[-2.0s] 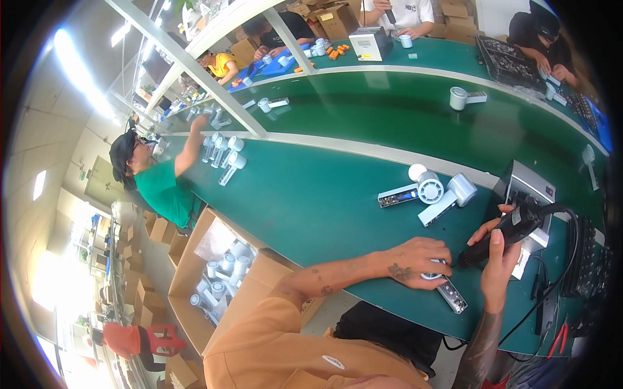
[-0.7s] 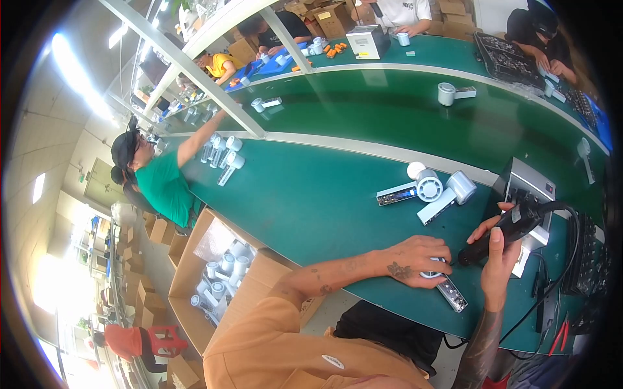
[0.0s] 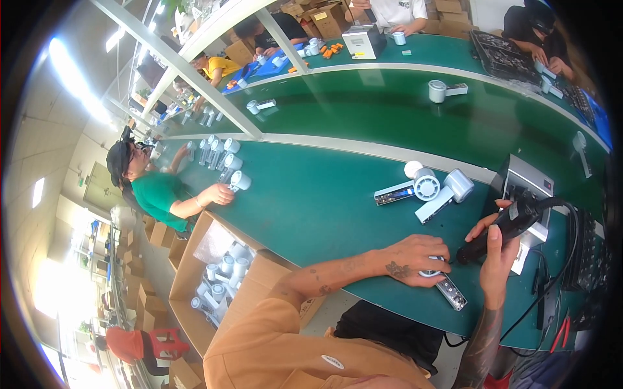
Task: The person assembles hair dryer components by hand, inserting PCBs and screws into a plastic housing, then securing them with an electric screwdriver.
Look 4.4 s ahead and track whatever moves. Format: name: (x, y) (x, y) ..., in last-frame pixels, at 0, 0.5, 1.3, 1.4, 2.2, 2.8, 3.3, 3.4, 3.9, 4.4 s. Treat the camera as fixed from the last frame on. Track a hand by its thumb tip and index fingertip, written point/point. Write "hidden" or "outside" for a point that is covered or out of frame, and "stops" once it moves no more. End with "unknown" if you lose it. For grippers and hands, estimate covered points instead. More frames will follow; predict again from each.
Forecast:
black corded electric screwdriver: (498, 230) (497, 229) (490, 220) (492, 220) (487, 217) (487, 224) (486, 219) (490, 221) (497, 221) (581, 269)
light blue dryer housing with open handle: (443, 283) (446, 283) (446, 284) (454, 269) (415, 123) stops
light blue dryer housing with open handle: (446, 91) (446, 91) (446, 91) (446, 91) (446, 91) (442, 89) (454, 92) (471, 113) (435, 277) (460, 271)
left hand: (440, 278)/(445, 271) (437, 279)/(444, 272) (420, 277)/(426, 257) (419, 259)/(424, 237) (401, 127)/(397, 117) (416, 96)/(409, 74) (412, 106)/(405, 80) (408, 127)/(401, 97) (388, 277)/(406, 255) (423, 277)/(444, 257)
right hand: (495, 224)/(498, 200) (489, 225)/(495, 200) (475, 221)/(484, 201) (476, 220)/(484, 199) (472, 222)/(479, 206) (462, 238)/(477, 210) (465, 234)/(479, 211) (469, 231)/(481, 210) (486, 226)/(488, 199) (586, 294)/(583, 215)

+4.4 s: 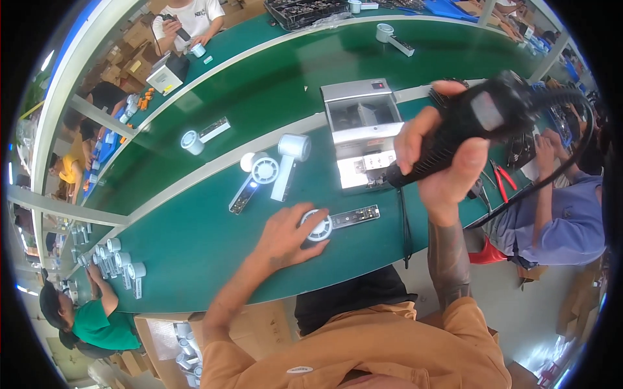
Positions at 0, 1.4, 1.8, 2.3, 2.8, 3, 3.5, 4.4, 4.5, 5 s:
black corded electric screwdriver: (462, 129) (431, 142) (498, 169) (430, 110) (420, 136) (428, 143) (421, 144) (421, 105) (418, 109) (440, 159)
right hand: (490, 148)/(430, 82) (446, 149)/(407, 117) (522, 230)/(506, 113) (445, 122)/(410, 71) (426, 148)/(401, 112) (442, 152)/(408, 115) (430, 153)/(400, 125) (442, 114)/(400, 77) (430, 116)/(395, 85) (467, 174)/(417, 135)

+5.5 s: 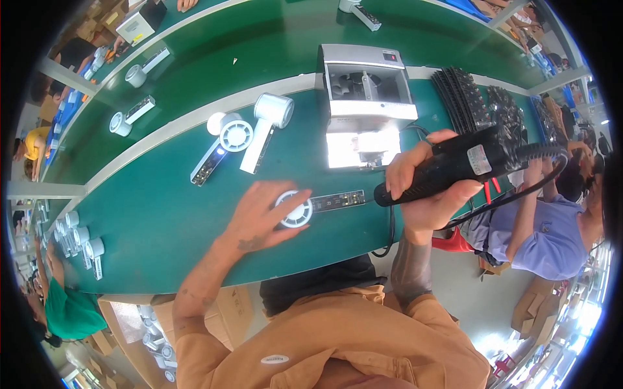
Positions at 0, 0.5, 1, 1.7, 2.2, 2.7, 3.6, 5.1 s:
black corded electric screwdriver: (453, 165) (449, 184) (482, 199) (451, 151) (369, 137) (367, 153) (491, 132) (380, 162)
left hand: (299, 223)/(308, 191) (299, 223)/(307, 189) (298, 222)/(306, 188) (305, 224)/(300, 179) (305, 226)/(303, 181) stops
right hand: (487, 197)/(431, 131) (477, 225)/(426, 148) (523, 245)/(484, 148) (496, 183)/(409, 90) (393, 177)/(328, 104) (367, 210)/(315, 124) (550, 171)/(474, 79) (398, 216)/(323, 132)

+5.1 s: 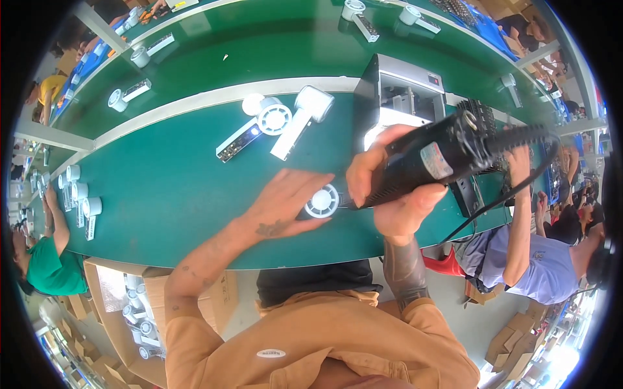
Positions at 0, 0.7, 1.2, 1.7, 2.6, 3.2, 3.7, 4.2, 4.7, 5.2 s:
black corded electric screwdriver: (426, 160) (427, 198) (460, 156) (382, 162) (277, 203) (281, 204) stops
left hand: (322, 217)/(331, 178) (329, 221)/(330, 182) (329, 216)/(331, 177) (322, 218)/(327, 182) (317, 216)/(317, 195) (321, 219)/(319, 197) (317, 221)/(316, 191) (314, 220)/(315, 183) (320, 215)/(315, 174) (317, 218)/(312, 176)
right hand: (443, 199)/(375, 130) (436, 255)/(379, 169) (501, 191)/(441, 105) (329, 180)/(346, 122) (292, 196)/(293, 170) (301, 189)/(296, 171) stops

